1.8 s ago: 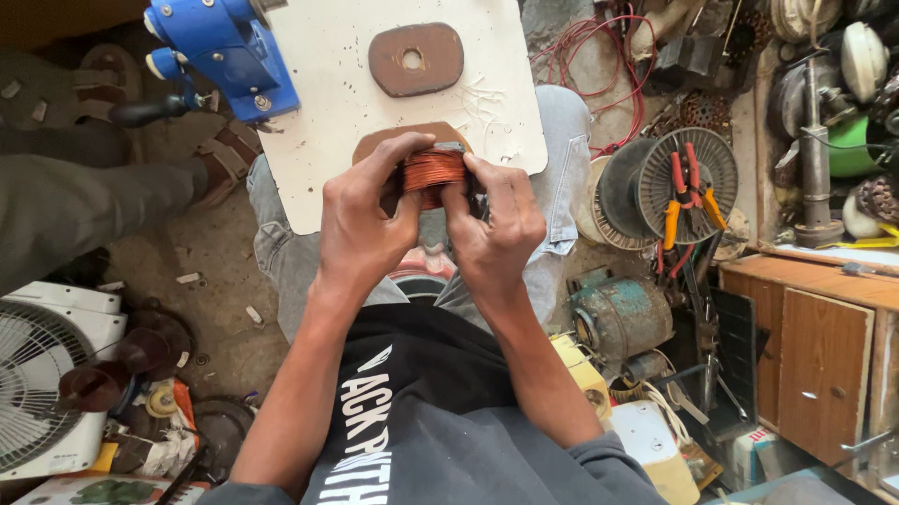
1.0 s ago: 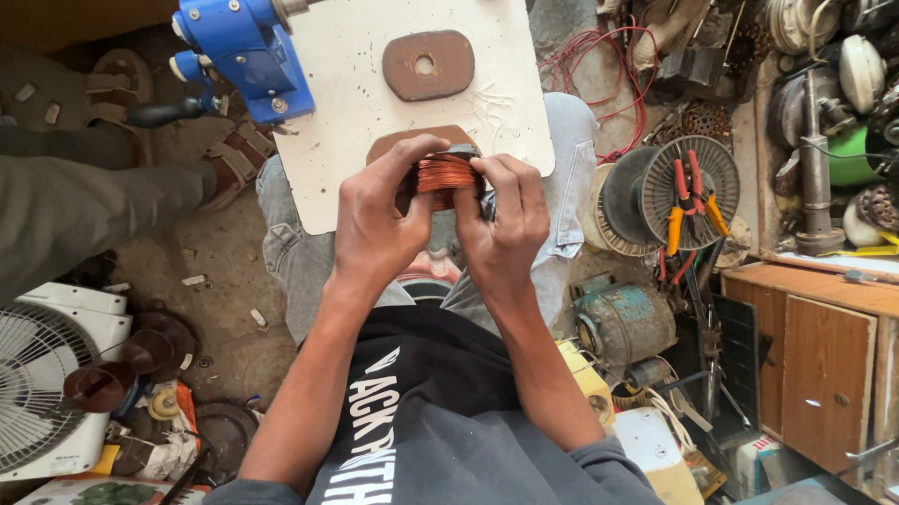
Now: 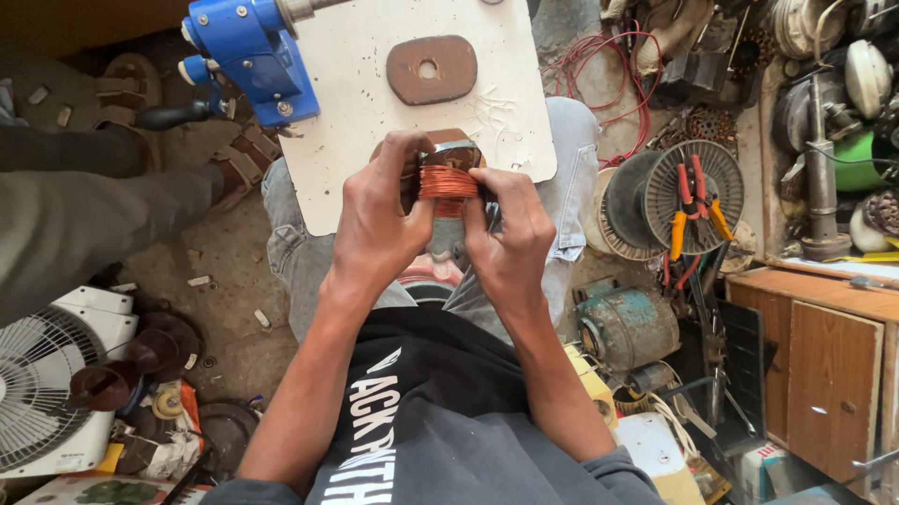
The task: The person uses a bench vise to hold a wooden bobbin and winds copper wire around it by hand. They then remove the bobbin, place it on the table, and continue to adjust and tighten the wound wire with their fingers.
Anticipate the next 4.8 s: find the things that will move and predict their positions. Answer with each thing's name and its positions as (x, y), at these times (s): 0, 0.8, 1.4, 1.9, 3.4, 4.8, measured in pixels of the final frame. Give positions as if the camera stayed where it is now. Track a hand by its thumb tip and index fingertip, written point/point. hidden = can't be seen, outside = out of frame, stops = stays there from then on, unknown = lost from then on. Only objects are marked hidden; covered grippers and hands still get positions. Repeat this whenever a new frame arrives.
dark-edged wooden core block: (451, 151) (426, 151) stops
left hand: (427, 187)/(423, 145) (442, 200)/(428, 150) (441, 175)/(444, 161) (445, 180)/(446, 166) (443, 169)/(437, 157) (452, 177)/(457, 174)
right hand: (475, 196)/(477, 169) (469, 187)/(468, 163) (469, 189)/(464, 160) (479, 182)/(473, 164) (525, 176)/(527, 165) (463, 211)/(468, 198)

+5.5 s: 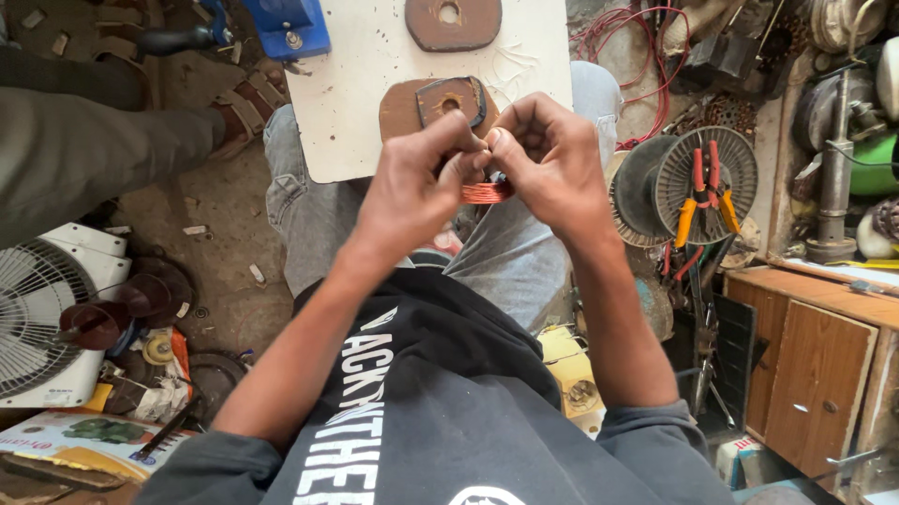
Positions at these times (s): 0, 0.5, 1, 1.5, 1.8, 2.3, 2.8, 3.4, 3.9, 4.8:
copper wire coil: (485, 177) (489, 186) (487, 189) (484, 181) (489, 178) (486, 166) stops
short white tie string: (487, 144) (493, 150) (492, 156) (487, 151) (489, 147) (490, 139) (487, 135) (487, 129) (480, 123) (486, 131)
left hand: (476, 154)/(471, 151) (484, 162)/(478, 155) (475, 166)/(479, 156) (470, 159)/(478, 149) (470, 169)/(487, 153) (472, 143)/(480, 134) (473, 138)/(477, 130) (469, 134)/(479, 120) (469, 126)/(470, 117) (461, 137)/(473, 124)
right hand: (492, 133)/(496, 136) (501, 142)/(503, 142) (495, 174)/(506, 128) (505, 160)/(495, 134) (507, 155)/(501, 141) (495, 156)/(499, 127) (490, 148)/(507, 118) (494, 151)/(503, 117) (480, 149)/(489, 120) (495, 131)/(492, 120)

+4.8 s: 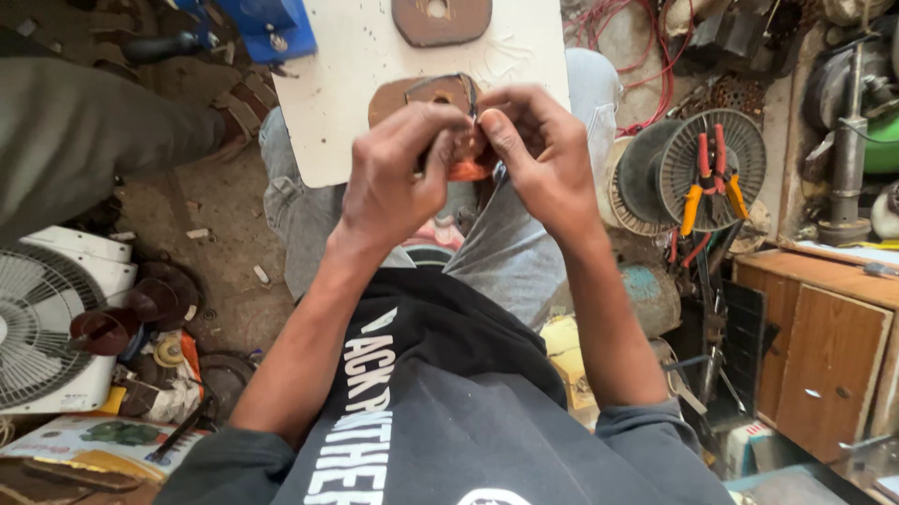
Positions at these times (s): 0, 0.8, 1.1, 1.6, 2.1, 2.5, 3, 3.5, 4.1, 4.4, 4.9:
copper wire coil: (469, 157) (468, 160) (477, 168) (470, 175) (458, 157) (465, 158) (467, 163) (464, 164) (467, 172) (456, 167) (449, 162)
dark-edged wooden core block: (441, 94) (441, 94) (441, 94) (441, 94) (441, 94) (441, 94) (441, 94) (441, 94) (441, 94) (441, 94) (430, 75)
short white tie string: (475, 122) (471, 140) (469, 141) (467, 142) (465, 143) (467, 140) (468, 142) (463, 143) (468, 150) (456, 148) (448, 140)
left hand: (449, 130)/(460, 116) (468, 150)/(461, 124) (472, 154)/(466, 130) (456, 138)/(454, 130) (471, 167)/(454, 141) (460, 151)/(459, 132) (457, 154)/(458, 125) (455, 155)/(455, 130) (459, 164)/(460, 144) (441, 159)/(443, 136) (429, 149)/(436, 126)
right hand: (484, 122)/(480, 111) (486, 143)/(482, 125) (493, 140)/(481, 121) (482, 144)/(473, 129) (484, 149)/(481, 126) (486, 148)/(479, 128) (494, 146)/(483, 127) (487, 150)/(478, 131) (483, 155)/(481, 141) (470, 143)/(470, 121) (453, 90)/(442, 12)

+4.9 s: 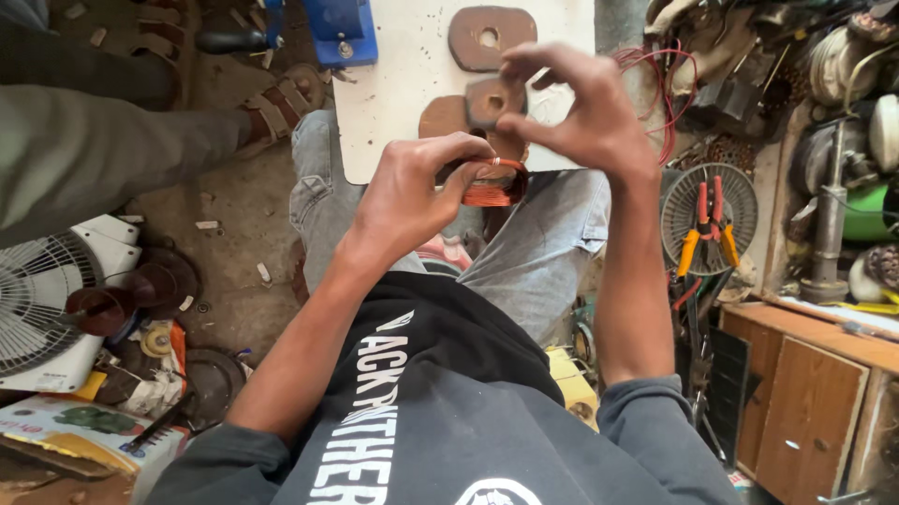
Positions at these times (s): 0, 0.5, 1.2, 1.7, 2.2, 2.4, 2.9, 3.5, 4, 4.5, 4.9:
copper wire coil: (493, 181) (492, 182) (495, 180) (515, 219) (517, 222) (514, 223) (517, 226) (517, 222) (511, 212) (500, 177) (503, 186)
dark-edged wooden core block: (494, 102) (490, 36) (486, 30) (486, 30) hidden hidden hidden hidden hidden hidden hidden
large oval wooden plate: (468, 126) (468, 126) (468, 126) (472, 135) (504, 33) (503, 30) (501, 32) (500, 30) (496, 39) stops
short white tie string: (496, 161) (493, 160) (496, 160) (517, 212) (517, 211) (515, 214) (516, 217) (515, 210) (511, 199) (499, 153) (490, 169)
left hand: (477, 166)/(487, 148) (480, 164)/(482, 148) (480, 171)/(488, 153) (482, 231)/(507, 206) (488, 230)/(508, 206) (486, 232)/(507, 209) (489, 234)/(507, 211) (491, 226)/(507, 206) (490, 210)/(500, 190) (486, 172)/(489, 133) (484, 149)/(482, 88)
right hand: (504, 120)/(508, 52) (501, 65)/outside (500, 66)/outside (468, 179)/(448, 80) (496, 83)/outside (494, 82)/outside (494, 82)/outside (488, 85)/outside (498, 138)/(491, 105) (513, 163)/(507, 143) (513, 149)/(511, 133)

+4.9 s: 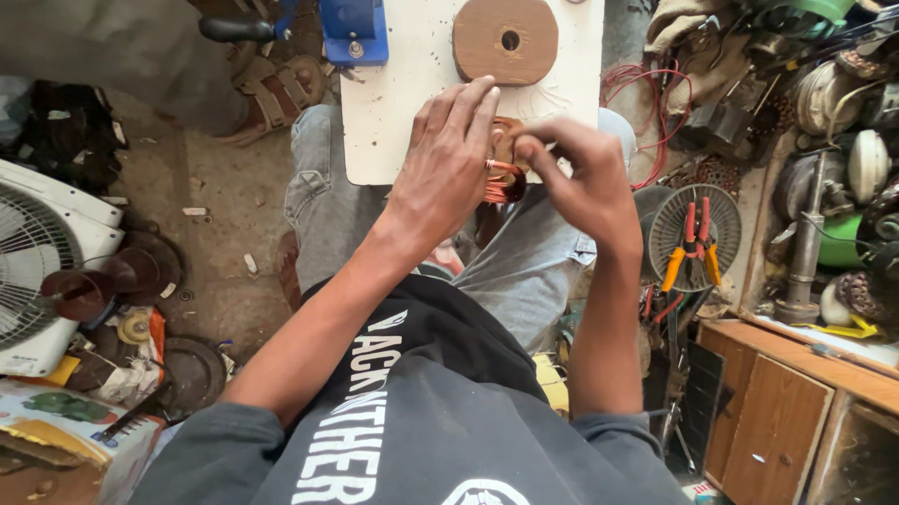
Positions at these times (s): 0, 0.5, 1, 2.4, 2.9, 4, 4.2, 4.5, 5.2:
copper wire coil: (501, 182) (496, 181) (494, 183) (486, 192) stops
copper wire coil: (504, 132) (502, 128) (504, 132) (513, 140) (515, 140) (519, 135) stops
short white tie string: (490, 164) (486, 160) (482, 161) (478, 182) stops
left hand: (486, 143)/(490, 82) (466, 155)/(482, 91) (468, 150)/(479, 89) (469, 171)/(500, 119) stops
right hand: (515, 146)/(515, 130) (492, 142)/(498, 100) (485, 148)/(498, 112) (500, 159)/(529, 155) (505, 160)/(531, 156) (509, 163)/(533, 156) (508, 163)/(537, 155) stops

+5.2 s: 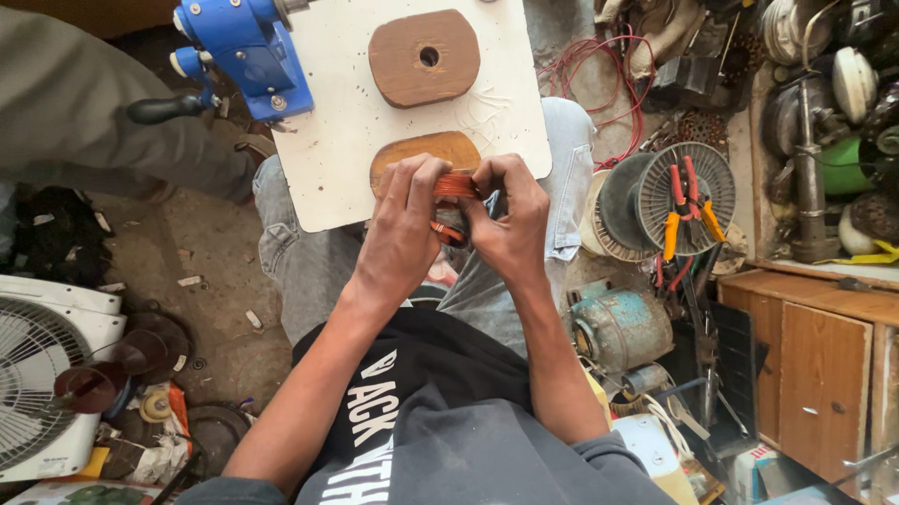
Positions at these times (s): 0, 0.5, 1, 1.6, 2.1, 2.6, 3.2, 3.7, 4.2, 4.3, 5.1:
copper wire coil: (448, 231) (447, 231) (448, 227) (448, 228) (452, 224) (451, 223) (452, 221) (449, 219) (446, 220) (443, 219) (430, 237)
light wooden core block: (455, 196) (471, 175) (465, 171) (459, 170) (462, 168) (462, 167) (461, 159) (455, 158) (463, 152) (463, 150) hidden
short white tie string: (438, 227) (437, 228) (439, 223) (438, 223) (443, 222) (442, 219) (444, 214) (440, 208) (437, 205) (437, 202) hidden
left hand: (427, 212)/(441, 161) (429, 215)/(453, 163) (430, 213)/(456, 163) (432, 210)/(455, 165) (434, 209)/(456, 164) (434, 209)/(457, 164) (442, 200)/(447, 150) (433, 194)/(437, 147) (427, 188)/(446, 134) (422, 186)/(444, 130) (412, 214)/(431, 154)
right hand: (462, 193)/(482, 179) (463, 200)/(481, 163) (470, 194)/(480, 170) (457, 191)/(480, 171) (462, 189)/(484, 170) (463, 185)/(482, 173) (469, 189)/(480, 160) (470, 185)/(478, 177) (458, 193)/(472, 176) (452, 191)/(464, 167) (452, 192)/(441, 187)

